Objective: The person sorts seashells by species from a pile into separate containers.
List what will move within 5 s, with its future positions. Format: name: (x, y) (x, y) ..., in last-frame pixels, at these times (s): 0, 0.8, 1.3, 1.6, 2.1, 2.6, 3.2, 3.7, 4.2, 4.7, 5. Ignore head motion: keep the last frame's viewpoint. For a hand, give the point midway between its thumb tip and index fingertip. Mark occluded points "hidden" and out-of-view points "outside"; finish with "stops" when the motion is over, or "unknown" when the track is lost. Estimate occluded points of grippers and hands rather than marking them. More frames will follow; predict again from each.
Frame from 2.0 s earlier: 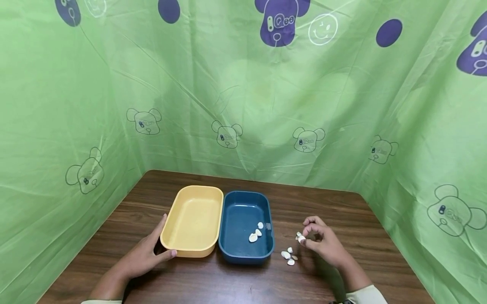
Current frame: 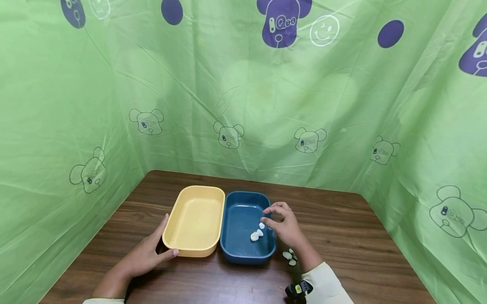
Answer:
rounded white seashell: (265, 223) (263, 237) stops
right hand: (261, 219) (273, 220) (281, 226) (284, 232) (289, 243) (289, 253) (286, 258) (285, 259) (284, 257) (288, 253) (289, 250)

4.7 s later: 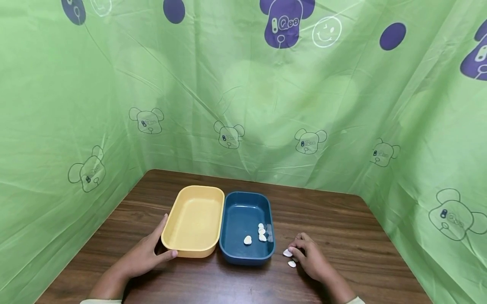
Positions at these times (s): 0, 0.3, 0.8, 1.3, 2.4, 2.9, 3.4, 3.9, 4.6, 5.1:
large oval white seashell: (288, 253) (289, 251) (289, 248) (292, 241) (281, 222) (273, 217) (266, 213) (253, 238) stops
right hand: (288, 254) (289, 251) (291, 249) (293, 241) (283, 222) (274, 217) (266, 215) (264, 214) (275, 214) (289, 215)

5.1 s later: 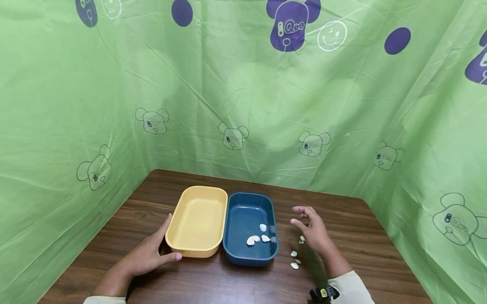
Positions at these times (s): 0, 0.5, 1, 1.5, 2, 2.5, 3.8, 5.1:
small white seashell: (302, 238) (302, 238) (302, 238) (302, 238) (302, 238) (303, 235) (304, 218) (284, 203)
right hand: (292, 217) (302, 225) (305, 232) (303, 240) (302, 240) (302, 239) (304, 221) (283, 205)

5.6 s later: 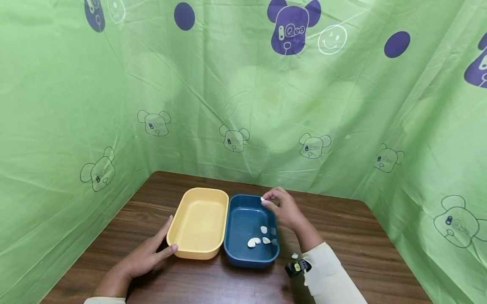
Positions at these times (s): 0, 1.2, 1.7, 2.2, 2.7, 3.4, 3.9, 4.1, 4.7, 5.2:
small white seashell: (263, 199) (182, 229) stops
right hand: (261, 203) (223, 211) (234, 210) (248, 208) (267, 211) (286, 227) (294, 238) (295, 242) (295, 247) (295, 252)

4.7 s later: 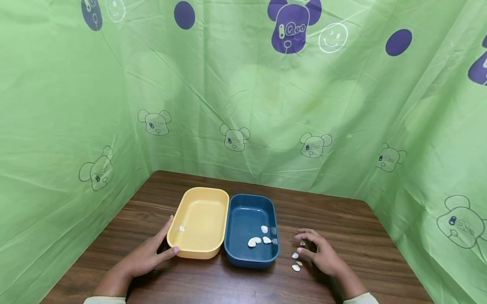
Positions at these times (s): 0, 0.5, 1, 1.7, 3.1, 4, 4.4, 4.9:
small white seashell: (295, 255) (295, 255) (295, 255) (295, 255) (298, 248) (297, 230) (293, 219) (266, 212)
right hand: (295, 247) (296, 253) (295, 255) (295, 258) (298, 251) (297, 234) (291, 222) (264, 214)

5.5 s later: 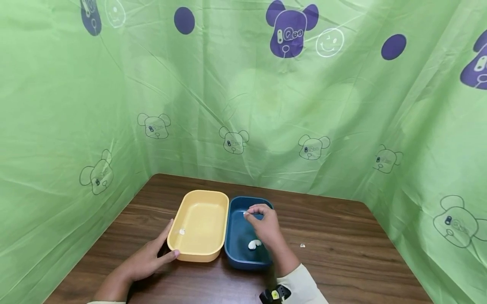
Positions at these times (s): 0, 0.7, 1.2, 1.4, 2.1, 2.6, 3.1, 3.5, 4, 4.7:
small white seashell: (246, 214) (222, 219) (206, 247) hidden hidden hidden hidden hidden hidden hidden
right hand: (244, 216) (220, 221) (221, 221) (225, 222) (252, 220) (270, 227) (292, 236) (293, 247) (295, 260) (296, 271)

